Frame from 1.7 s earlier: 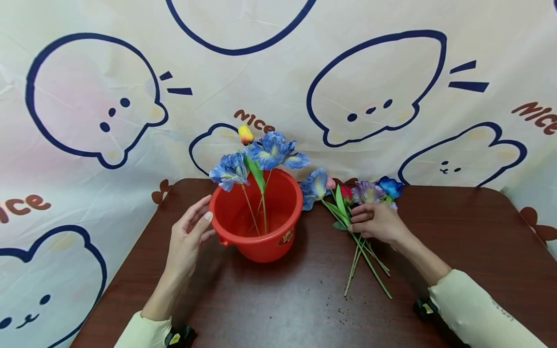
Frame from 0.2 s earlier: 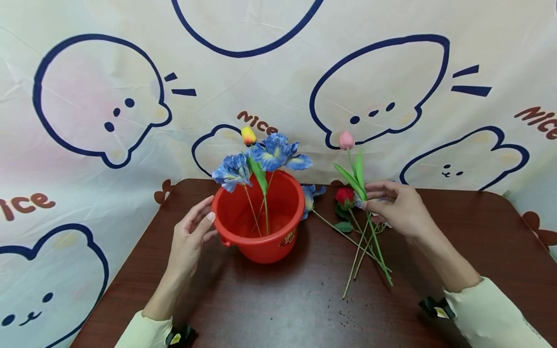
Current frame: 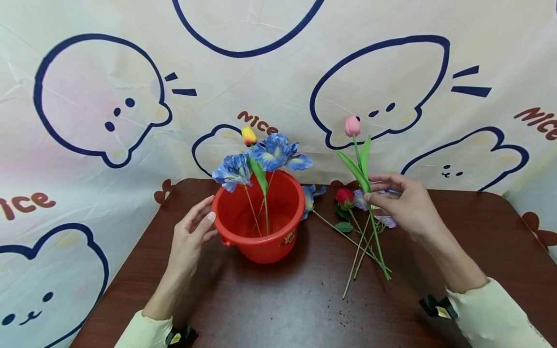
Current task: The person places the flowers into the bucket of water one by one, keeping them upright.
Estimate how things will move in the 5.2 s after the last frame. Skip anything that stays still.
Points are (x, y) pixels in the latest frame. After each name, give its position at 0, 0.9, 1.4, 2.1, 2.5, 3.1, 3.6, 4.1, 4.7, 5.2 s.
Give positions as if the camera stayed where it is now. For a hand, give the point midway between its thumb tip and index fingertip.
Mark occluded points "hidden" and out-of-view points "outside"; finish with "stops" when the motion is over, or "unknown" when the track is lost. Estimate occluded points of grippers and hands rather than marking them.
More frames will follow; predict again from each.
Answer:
pink tulip with green leaves: (366, 190) (334, 164) (291, 152) (253, 137) (239, 139) (234, 176) (234, 190) (233, 198) stops
right hand: (360, 187) (326, 162) (284, 150) (246, 135) (235, 140) (229, 177) (229, 192) (230, 202) (231, 200) (244, 189)

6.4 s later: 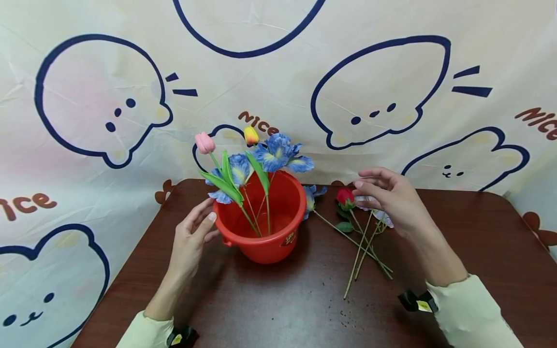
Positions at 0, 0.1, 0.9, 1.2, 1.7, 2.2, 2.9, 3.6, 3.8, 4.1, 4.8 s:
dark blue rose: (372, 238) (372, 238) (372, 238) (372, 238) (372, 238) (384, 223) (391, 222) (407, 201) (406, 197) (400, 188) (358, 155)
right hand: (351, 178) (356, 180) (375, 195) (379, 200) (382, 209) (381, 213) (389, 209) (395, 192) (393, 188) (389, 178) (344, 149)

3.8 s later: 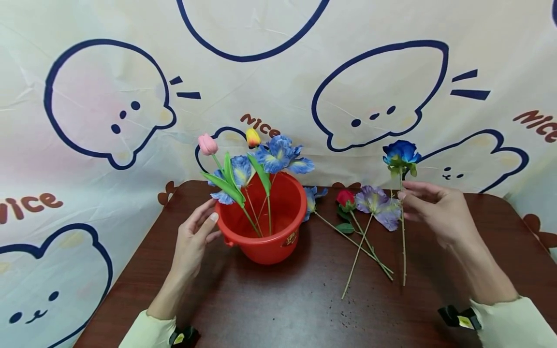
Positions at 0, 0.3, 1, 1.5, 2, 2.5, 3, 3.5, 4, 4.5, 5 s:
dark blue rose: (402, 195) (396, 186) (352, 155) (332, 145) (300, 135) (271, 132) (256, 127) (251, 154) (250, 169) (250, 178) (247, 184)
right hand: (393, 189) (388, 179) (344, 150) (322, 140) (292, 131) (264, 129) (250, 126) (243, 152) (243, 168) (243, 178) (241, 186)

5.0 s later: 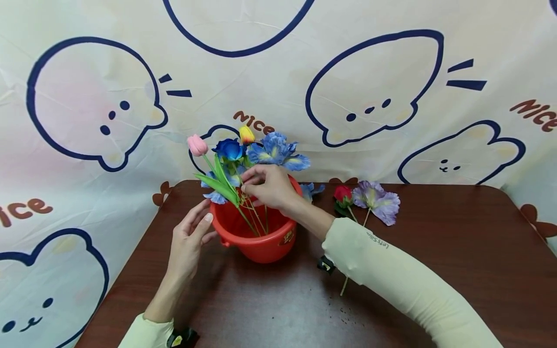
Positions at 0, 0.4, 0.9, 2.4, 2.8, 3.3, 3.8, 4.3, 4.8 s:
right hand: (236, 185) (237, 185) (242, 182) (352, 173) (370, 180) (379, 192) (372, 207) (363, 216) (362, 208)

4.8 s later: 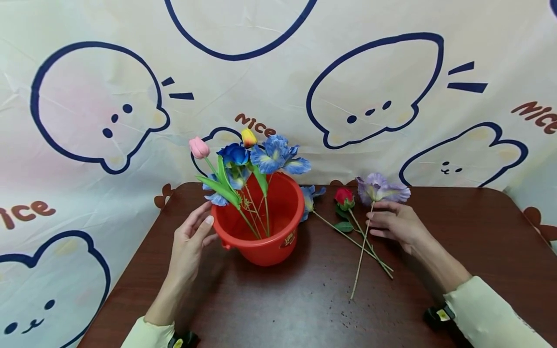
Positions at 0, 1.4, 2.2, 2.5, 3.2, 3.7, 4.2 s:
purple iris: (369, 219) (346, 171) (298, 141) (285, 136) (272, 134) (280, 153) (271, 162)
right hand: (363, 210) (335, 153) (288, 121) (276, 118) (265, 121) (272, 139) (263, 156)

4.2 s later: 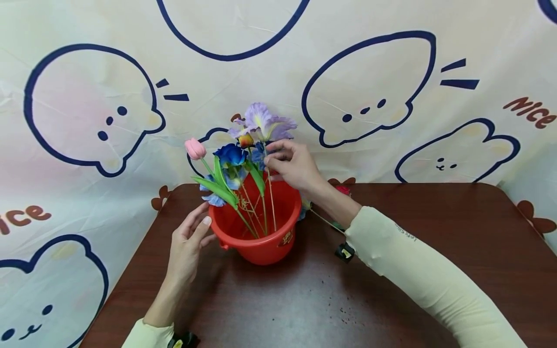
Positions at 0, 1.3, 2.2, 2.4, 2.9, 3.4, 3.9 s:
purple iris: (267, 161) (265, 175) stops
right hand: (260, 156) (265, 160) (276, 159) (285, 158) (313, 162) (335, 173) (335, 199)

